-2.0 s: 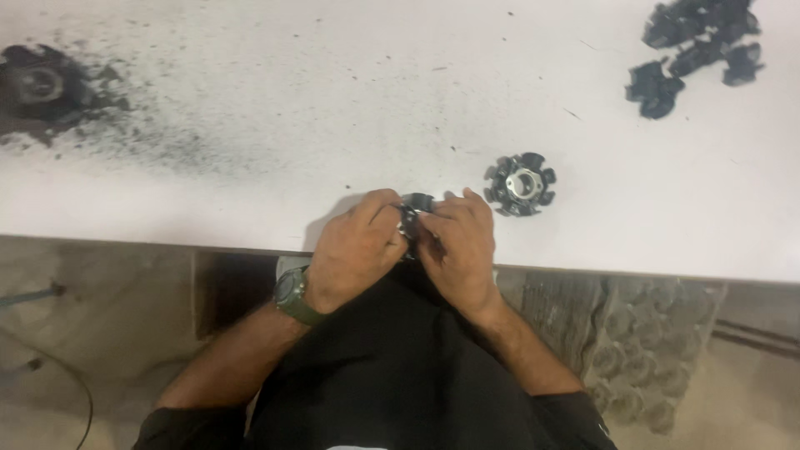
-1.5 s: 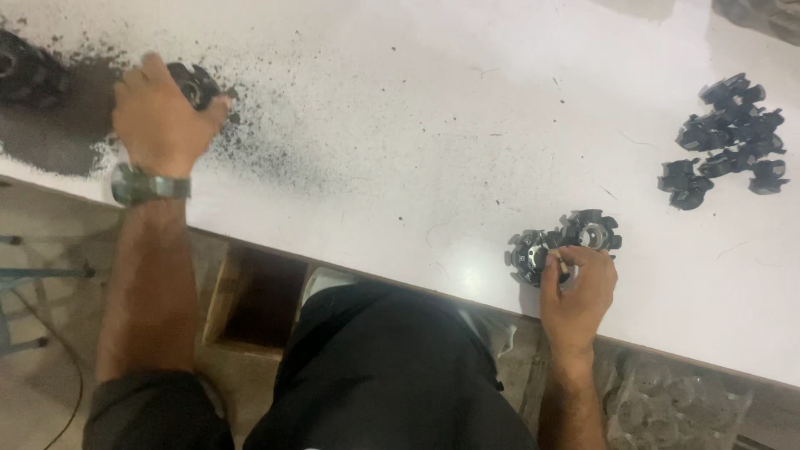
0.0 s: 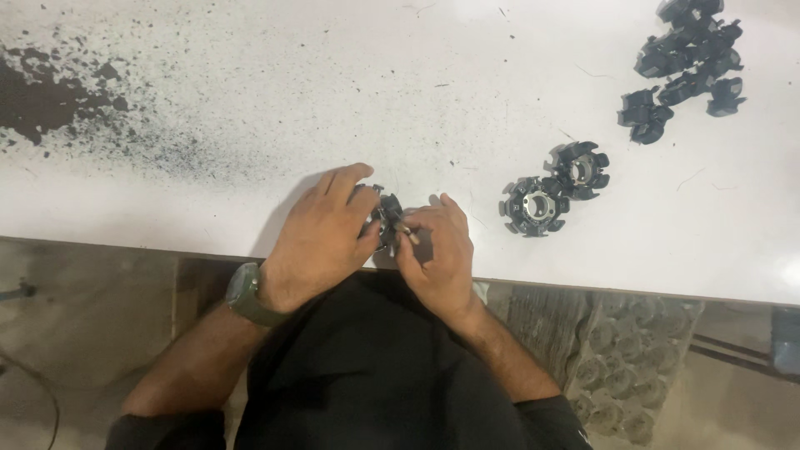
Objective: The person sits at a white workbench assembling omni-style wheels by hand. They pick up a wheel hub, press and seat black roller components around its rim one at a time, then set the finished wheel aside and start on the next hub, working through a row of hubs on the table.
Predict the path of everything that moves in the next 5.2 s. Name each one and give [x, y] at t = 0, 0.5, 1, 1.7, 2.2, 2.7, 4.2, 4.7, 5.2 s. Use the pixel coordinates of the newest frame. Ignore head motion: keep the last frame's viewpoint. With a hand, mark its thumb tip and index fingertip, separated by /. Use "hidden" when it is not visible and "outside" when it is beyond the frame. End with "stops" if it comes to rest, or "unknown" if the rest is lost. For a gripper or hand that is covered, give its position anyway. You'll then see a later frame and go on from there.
black toothed wheel hub with metal centre: [374, 221] [372, 218] [373, 218] [367, 221] [369, 221] [368, 223] [380, 233] [407, 227] [423, 223]
small blade with yellow taped grip: [409, 234] [405, 236] [405, 233] [409, 230] [411, 228] [410, 228] [401, 246] [439, 196] [477, 147]
left hand: [376, 226]/[376, 199] [371, 223]/[370, 210] [373, 220]/[368, 215] [369, 218]/[359, 211] [365, 214]/[361, 196] [356, 226]/[362, 212] [360, 230]/[361, 220] [364, 232]/[348, 194] [342, 219]/[318, 174]
right hand: [402, 234]/[409, 220] [397, 233]/[399, 219] [397, 231]/[401, 219] [400, 227]/[404, 216] [400, 223]/[407, 212] [398, 226]/[404, 212] [388, 240]/[388, 231] [427, 229]/[430, 221] [403, 256]/[421, 229]

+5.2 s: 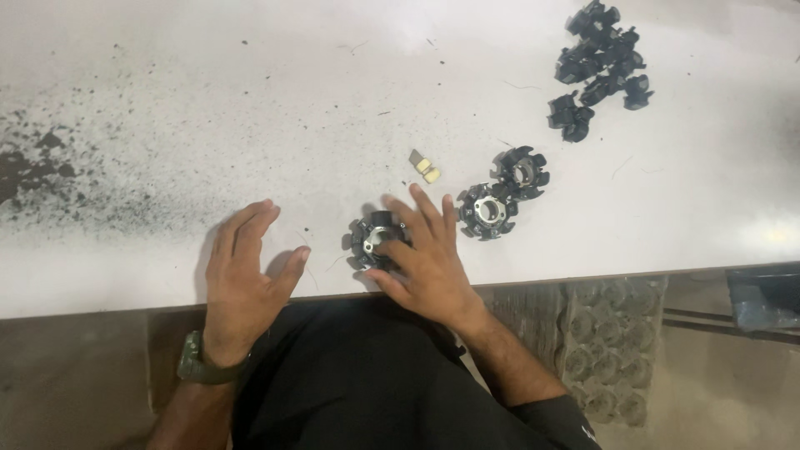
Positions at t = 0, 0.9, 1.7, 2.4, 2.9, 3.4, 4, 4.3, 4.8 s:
black toothed wheel hub with metal centre: [486, 210] [512, 210] [598, 159] stops
black toothed wheel hub with metal centre: [380, 243] [530, 206] [616, 151] stops
small blade with yellow taped grip: [425, 166] [425, 166] [425, 166] [546, 100] [455, 119] [407, 199] [431, 213] stops
black toothed wheel hub with metal centre: hidden hidden outside outside outside outside outside [108, 86] [229, 159]
black toothed wheel hub with metal centre: hidden hidden outside outside outside outside outside [120, 115] [235, 176]
left hand: [304, 250]/[273, 210] [299, 251]/[284, 225] [391, 250]/[385, 226] [521, 237]/[538, 208] [221, 370]/[225, 331] [135, 284]/[128, 246] outside outside/[56, 37] [269, 200]/[198, 94]
right hand: [370, 277]/[383, 248] [478, 220]/[510, 210] [527, 170]/[544, 156] [539, 104]/[548, 112] [459, 126]/[462, 119] [405, 210]/[409, 207] [429, 223]/[434, 217] [433, 223]/[435, 217] [428, 228]/[430, 223]

